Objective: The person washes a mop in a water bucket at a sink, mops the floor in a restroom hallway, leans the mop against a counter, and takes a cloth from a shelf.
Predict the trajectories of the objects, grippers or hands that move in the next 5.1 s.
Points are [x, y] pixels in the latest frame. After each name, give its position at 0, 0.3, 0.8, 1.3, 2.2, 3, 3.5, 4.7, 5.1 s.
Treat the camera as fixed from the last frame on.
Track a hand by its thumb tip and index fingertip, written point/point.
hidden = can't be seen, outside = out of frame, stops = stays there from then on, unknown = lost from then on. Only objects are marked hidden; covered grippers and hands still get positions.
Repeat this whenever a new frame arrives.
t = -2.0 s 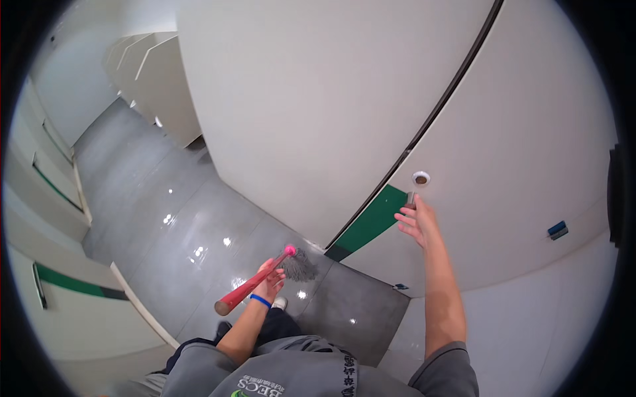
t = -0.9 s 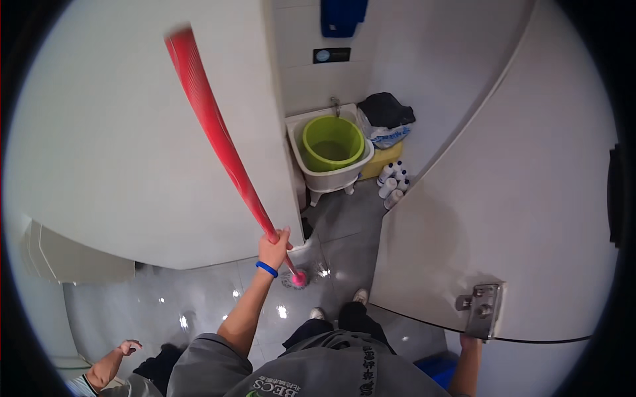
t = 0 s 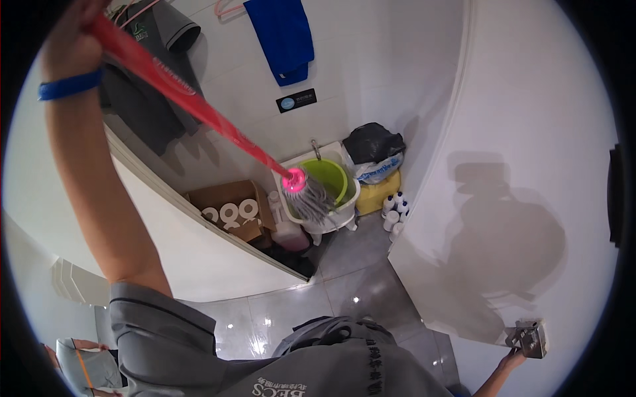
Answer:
red-handled mop with pink cap and gray strings: [238, 151] [253, 98] [267, 118] [270, 127] [279, 121] [371, 172] [371, 171] [354, 162] [354, 162]
lime green plastic bucket: [326, 185] [326, 185] [326, 185] [326, 185] [326, 185] [326, 185] [318, 193] [319, 196] [316, 181]
light gray door with green stripe and metal latch: [507, 218] [423, 183] stops
right hand: [529, 343]/[526, 342] [509, 349]/[508, 349] [454, 317]/[453, 319] [436, 266]/[436, 266] [440, 268]/[440, 267] [378, 182]/[393, 165] [372, 192]/[374, 179] [350, 193]/[355, 192] [351, 180]/[353, 175]

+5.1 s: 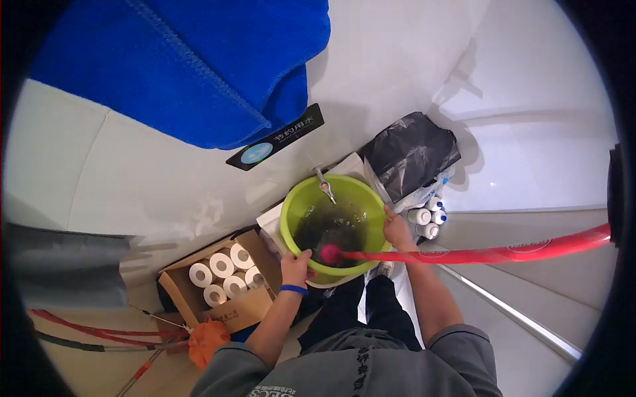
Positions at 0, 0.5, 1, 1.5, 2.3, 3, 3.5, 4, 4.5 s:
red-handled mop with pink cap and gray strings: [422, 257] [422, 257] [422, 257] [422, 257] [415, 312] [450, 318] [462, 312] [478, 283] [486, 284]
lime green plastic bucket: [333, 227] [325, 263] [308, 277] [297, 277] [284, 291] [292, 292] [292, 291] [291, 293] [296, 292]
left hand: [309, 249]/[307, 251] [302, 254]/[302, 259] [286, 269]/[286, 273] [293, 264]/[291, 270] [321, 259]/[315, 265] [340, 259]/[332, 266] [334, 258]/[326, 265] [298, 257]/[291, 265] [306, 258]/[300, 265]
right hand: [388, 222]/[388, 208] [382, 247]/[378, 241] [366, 258]/[359, 253] [357, 277]/[353, 266] [364, 333]/[390, 344] [460, 338]/[472, 349] [480, 303]/[488, 320] [451, 263]/[453, 278] [465, 257]/[469, 272]

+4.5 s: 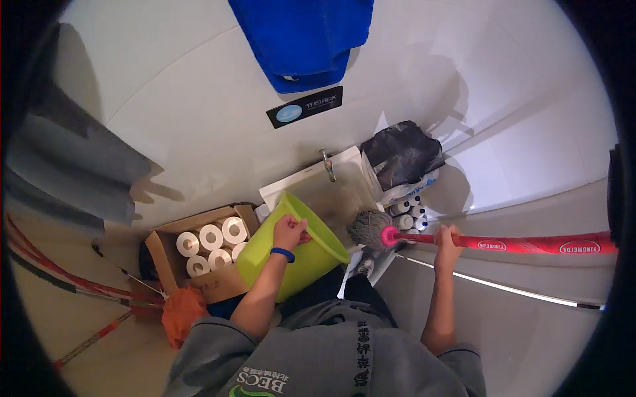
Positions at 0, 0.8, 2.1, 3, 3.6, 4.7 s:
lime green plastic bucket: [292, 248] [307, 224] [327, 200] [317, 212] [322, 216] [286, 233]
left hand: [305, 220]/[298, 226] [301, 197]/[293, 203] [297, 202]/[296, 203] [291, 182]/[287, 179] [291, 183]/[292, 175] [317, 184]/[304, 166]
right hand: [444, 226]/[447, 240] [417, 258]/[424, 262] [344, 171]/[328, 164] [350, 181]/[346, 163] [331, 216]/[333, 211] [335, 239]/[324, 241]

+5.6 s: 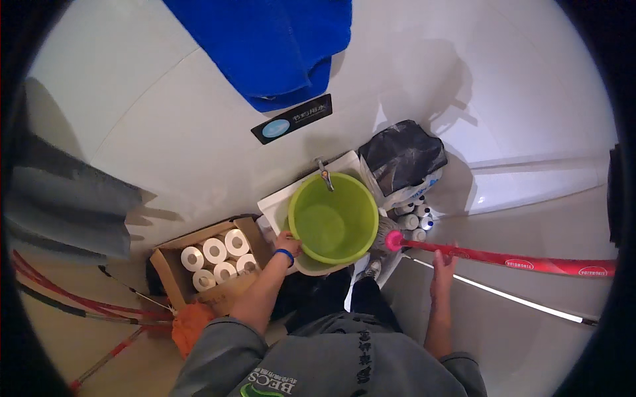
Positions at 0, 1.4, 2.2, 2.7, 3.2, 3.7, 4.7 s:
red-handled mop with pink cap and gray strings: [472, 255] [388, 281] [426, 262] [364, 311] [338, 298] [318, 291] [303, 309]
left hand: [301, 241]/[293, 235] [315, 198]/[309, 184] [321, 190]/[310, 181] [272, 306]/[266, 304] [290, 273]/[289, 272] outside unknown
right hand: [439, 251]/[442, 252] [492, 284]/[487, 294] [488, 290]/[489, 300] [477, 311]/[475, 320] [487, 319]/[482, 334] [480, 309]/[477, 322] [461, 341]/[465, 334]

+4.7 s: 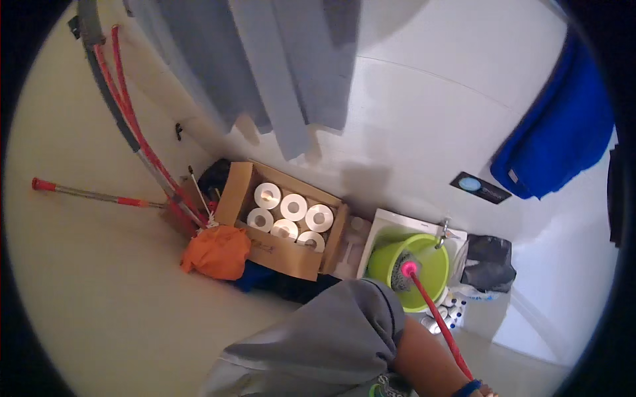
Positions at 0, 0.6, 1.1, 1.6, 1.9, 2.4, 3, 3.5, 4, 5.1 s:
red-handled mop with pink cap and gray strings: [440, 325] [459, 347] [459, 347] [460, 350] stops

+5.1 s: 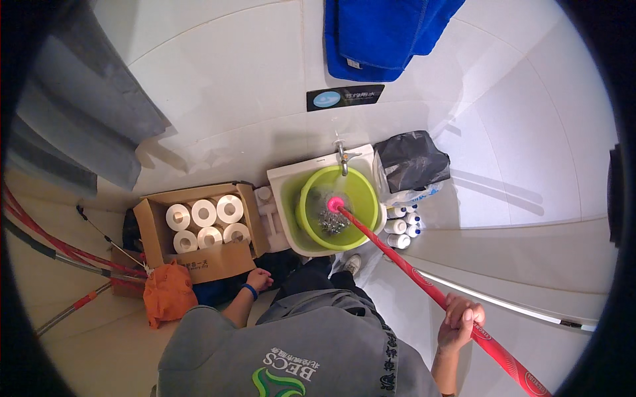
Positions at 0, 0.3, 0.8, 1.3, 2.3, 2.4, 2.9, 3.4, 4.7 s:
red-handled mop with pink cap and gray strings: [413, 274] [412, 274] [415, 273] [396, 267] [389, 256] [391, 256] [415, 264] [371, 215] [395, 216]
left hand: [267, 276]/[269, 274] [267, 276]/[269, 275] [269, 277]/[271, 275] [273, 279]/[274, 278] [352, 163]/[358, 153] [353, 165]/[358, 155] [323, 191]/[335, 176] [260, 280]/[256, 270] [272, 292]/[272, 290]
right hand: [470, 311]/[466, 322] [469, 311]/[467, 321] [475, 307]/[472, 318] [504, 310]/[500, 318] [428, 299]/[434, 306] [428, 298]/[432, 306] [443, 271]/[445, 274] [506, 203]/[505, 203] unknown

